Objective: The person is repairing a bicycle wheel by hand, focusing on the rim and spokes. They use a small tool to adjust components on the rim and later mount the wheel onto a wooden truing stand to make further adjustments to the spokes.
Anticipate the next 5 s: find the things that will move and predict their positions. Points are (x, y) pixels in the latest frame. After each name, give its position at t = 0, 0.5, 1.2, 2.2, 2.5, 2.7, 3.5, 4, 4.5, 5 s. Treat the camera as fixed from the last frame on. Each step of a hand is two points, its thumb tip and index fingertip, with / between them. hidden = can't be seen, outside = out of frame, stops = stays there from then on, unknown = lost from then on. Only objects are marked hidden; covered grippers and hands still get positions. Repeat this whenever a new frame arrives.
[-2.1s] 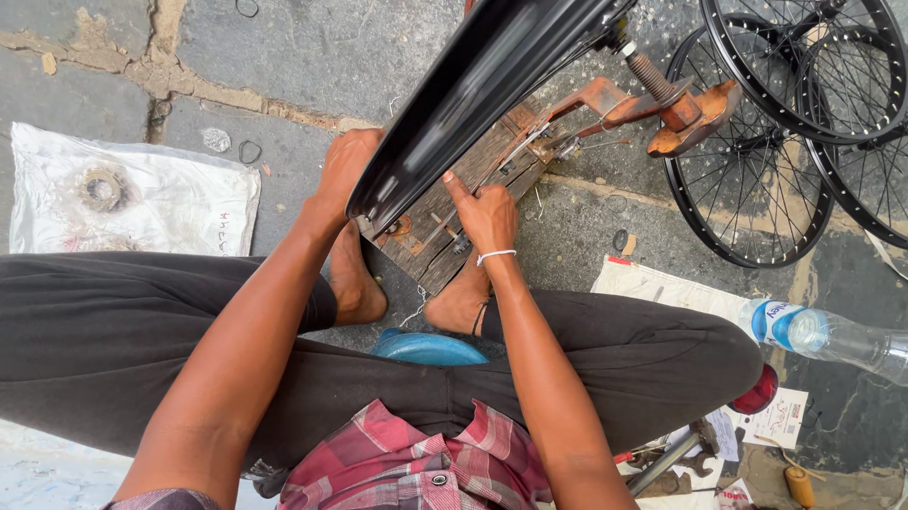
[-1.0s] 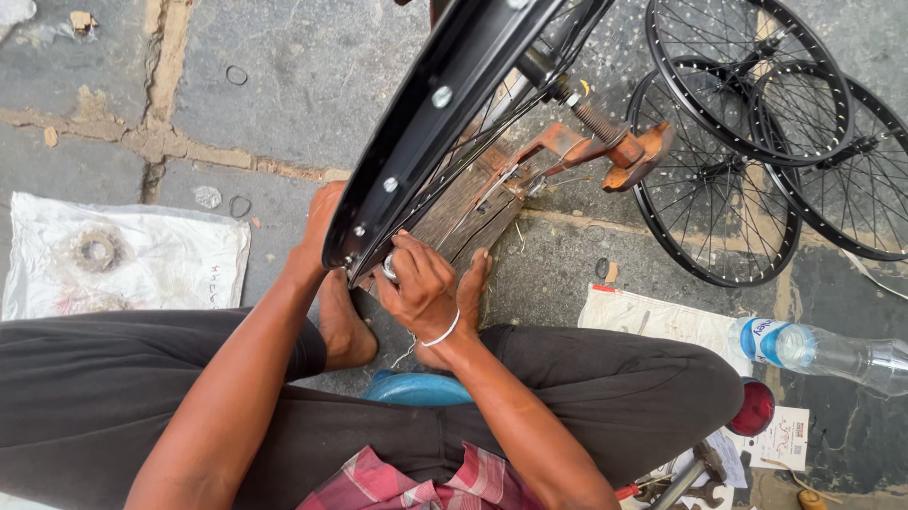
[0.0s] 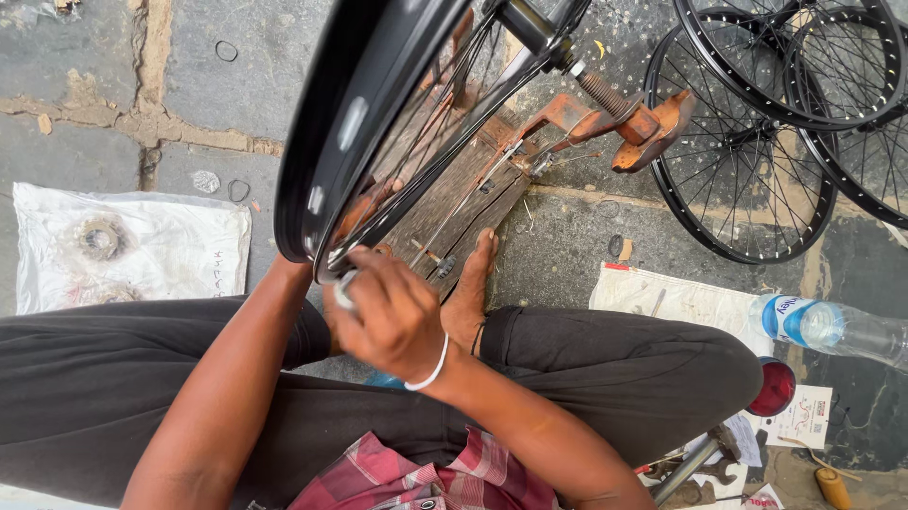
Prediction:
black spoked bicycle wheel: (418, 106) (427, 100) (505, 74) (737, 98) (715, 75) (719, 80) (686, 66) (664, 67) (675, 102) (703, 124)
small round metal spoke wrench: (345, 290) (358, 285) (424, 259) hidden hidden hidden hidden (501, 212) (497, 272) hidden
left hand: (371, 215)/(370, 190) (372, 204)/(372, 185) (284, 67)/(305, 60) (463, 438)/(470, 278) (468, 376)/(425, 231) (457, 411)/(442, 238) (435, 398)/(398, 258) (456, 342)/(416, 201) (440, 348)/(411, 236) (454, 401)/(468, 249)
right hand: (336, 281)/(360, 277) (347, 270)/(369, 278) (422, 287)/(436, 248) (460, 335)/(505, 251) (449, 265)/(506, 226) (424, 356)/(488, 296) (410, 269)/(460, 218) (492, 248)/(516, 160) (454, 346)/(418, 205) (431, 350)/(497, 289)

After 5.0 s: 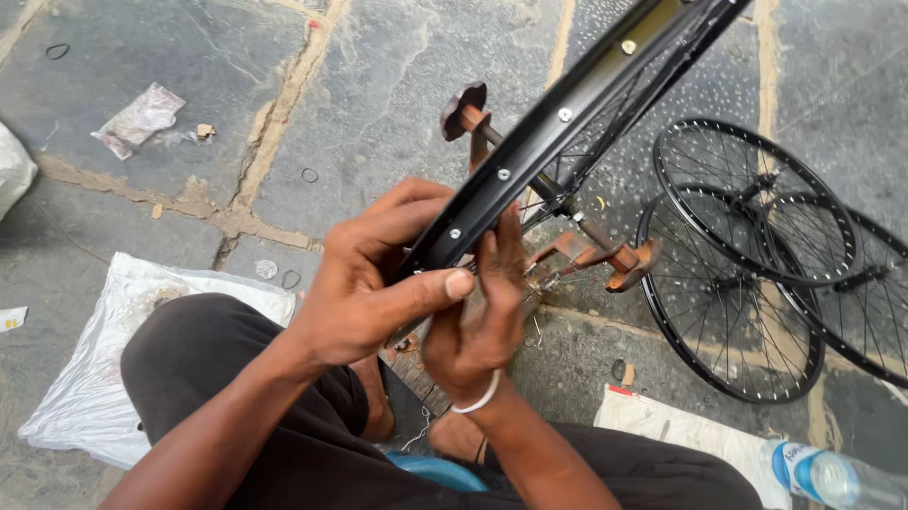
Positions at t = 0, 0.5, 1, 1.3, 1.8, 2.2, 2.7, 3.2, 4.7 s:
black spoked bicycle wheel: (567, 135) (570, 109) (558, 133) (572, 109) (577, 119) (566, 120) (577, 115) (585, 127) (599, 115)
small round metal spoke wrench: hidden hidden hidden hidden hidden (523, 200) (496, 221) (499, 234) hidden
left hand: (463, 279)/(476, 204) (462, 285)/(436, 206) (472, 291)/(485, 197) (464, 278)/(477, 199) (466, 271)/(454, 197) (475, 255)/(454, 172) (465, 266)/(452, 209) (469, 276)/(458, 195) (486, 279)/(493, 202)
right hand: (453, 256)/(490, 221) (463, 234)/(452, 187) (462, 269)/(506, 225) (484, 236)/(483, 170) (466, 208)/(493, 185) (507, 230)/(528, 204) (487, 245)/(458, 184) (467, 225)/(503, 199) (484, 262)/(520, 232)

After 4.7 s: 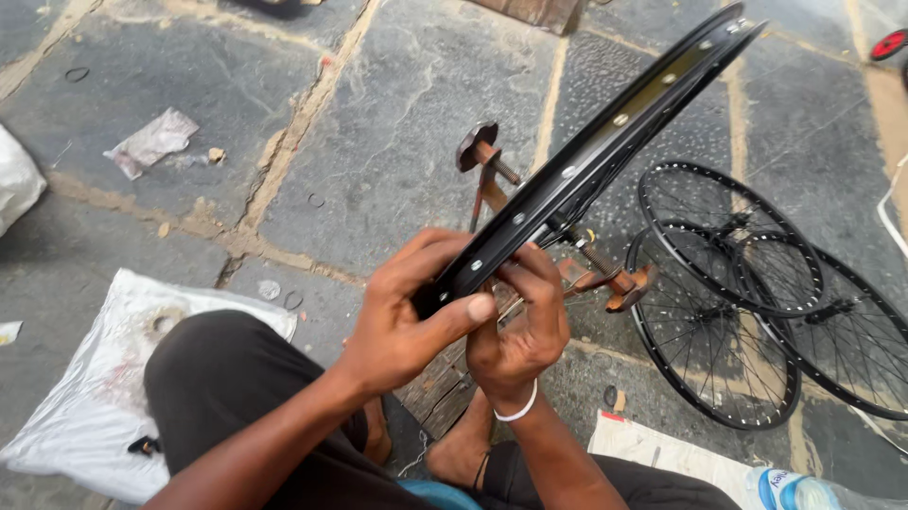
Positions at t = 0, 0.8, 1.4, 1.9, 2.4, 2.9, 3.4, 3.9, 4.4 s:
black spoked bicycle wheel: (582, 170) (582, 159) (581, 170) (578, 178) (573, 168) (574, 160) (485, 202) (479, 244) (481, 243)
small round metal spoke wrench: hidden hidden hidden hidden hidden hidden (521, 318) (472, 361) (446, 338)
left hand: (489, 302)/(494, 238) (485, 290)/(477, 231) (493, 292)/(502, 227) (507, 292)/(503, 218) (507, 282)/(493, 224) (514, 264)/(515, 211) (354, 245)/(370, 259) (405, 299)/(398, 300) (409, 303)/(400, 307)
right hand: (484, 291)/(515, 266) (492, 258)/(485, 203) (490, 259)/(522, 231) (491, 271)/(519, 255) (513, 240)/(522, 216) (507, 251)/(529, 230) (512, 325)/(518, 324) (466, 367)/(467, 367) (441, 347)/(449, 346)

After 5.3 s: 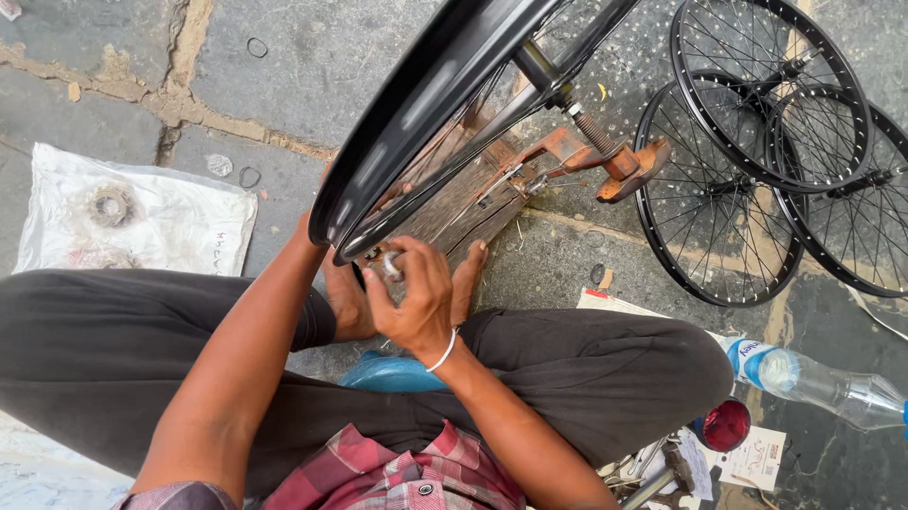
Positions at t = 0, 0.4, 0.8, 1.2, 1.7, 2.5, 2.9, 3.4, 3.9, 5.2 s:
black spoked bicycle wheel: (454, 106) (489, 119) (502, 134) (525, 122) (443, 107) (501, 138) (491, 114) (580, 171) (672, 233) (724, 221)
small round metal spoke wrench: (390, 265) (378, 270) (405, 323) (414, 288) (408, 275) (409, 332) (472, 319) hidden hidden hidden
left hand: (388, 183)/(375, 185) (395, 184)/(382, 186) (412, 187)/(404, 184) (401, 189)/(390, 185) (393, 188)/(381, 185) (398, 196)/(390, 190) (394, 186)/(384, 186) (337, 287)/(336, 206) (493, 395)/(482, 300) (532, 399)/(510, 323)
right hand: (375, 267)/(396, 263) (371, 259)/(386, 256) (359, 296)/(393, 322) (393, 267)/(428, 288) (393, 274)/(413, 261) (394, 324)/(419, 329) (461, 328)/(471, 318) (430, 315)/(439, 287) (483, 330)/(536, 297) (506, 314)/(527, 258)

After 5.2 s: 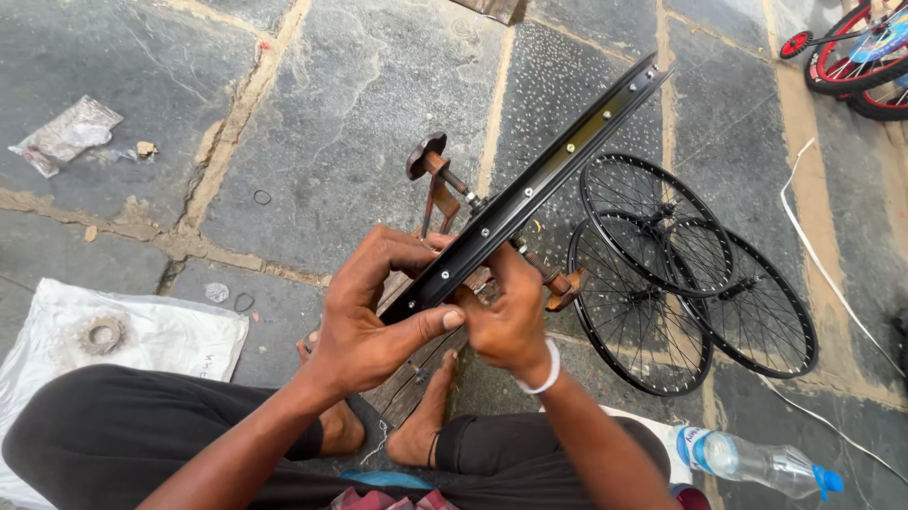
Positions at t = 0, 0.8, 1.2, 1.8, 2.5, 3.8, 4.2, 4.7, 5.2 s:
black spoked bicycle wheel: (532, 191) (544, 175) (558, 179) (540, 181) (552, 185) (546, 190) (539, 190) (547, 195) (545, 211)
left hand: (456, 315)/(436, 261) (476, 285)/(466, 216) (474, 298)/(462, 218) (479, 294)/(448, 255) (480, 297)/(462, 227) (484, 296)/(479, 230) (481, 306)/(485, 223) (482, 307)/(455, 258) (473, 321)/(466, 257)
right hand: (436, 269)/(446, 239) (484, 257)/(493, 208) (466, 242)/(502, 226) (508, 279)/(481, 233) (485, 277)/(521, 243) (475, 248)/(479, 216) (473, 286)/(511, 242) (502, 294)/(477, 245) (468, 271)/(491, 247)

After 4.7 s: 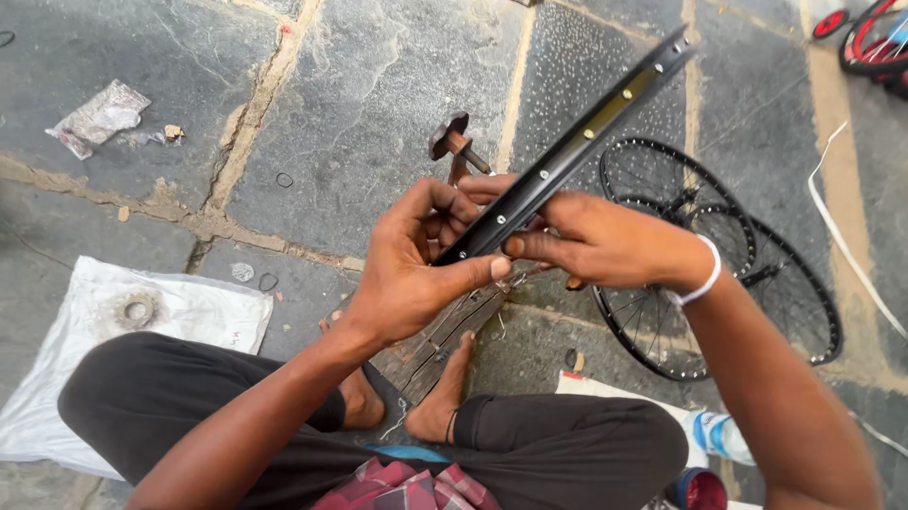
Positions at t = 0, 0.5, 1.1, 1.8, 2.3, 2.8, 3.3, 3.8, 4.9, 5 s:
black spoked bicycle wheel: (560, 159) (559, 176) (546, 170) (549, 156) (551, 167) (553, 161) (541, 169) (560, 166) (462, 232) (458, 227)
left hand: (499, 267)/(472, 222) (490, 282)/(482, 221) (474, 277)/(456, 214) (483, 273)/(469, 215) (489, 265)/(474, 211) (495, 263)/(481, 220) (495, 274)/(494, 205) (500, 267)/(479, 219) (307, 288)/(322, 296) (314, 294)/(325, 301)
right hand: (518, 258)/(492, 213) (484, 240)/(506, 216) (485, 250)/(497, 227) (462, 235)/(493, 221) (472, 229)/(500, 216) (490, 253)/(493, 210) (477, 265)/(508, 237) (483, 224)/(497, 193) (440, 318)/(448, 340) (426, 317)/(442, 343)

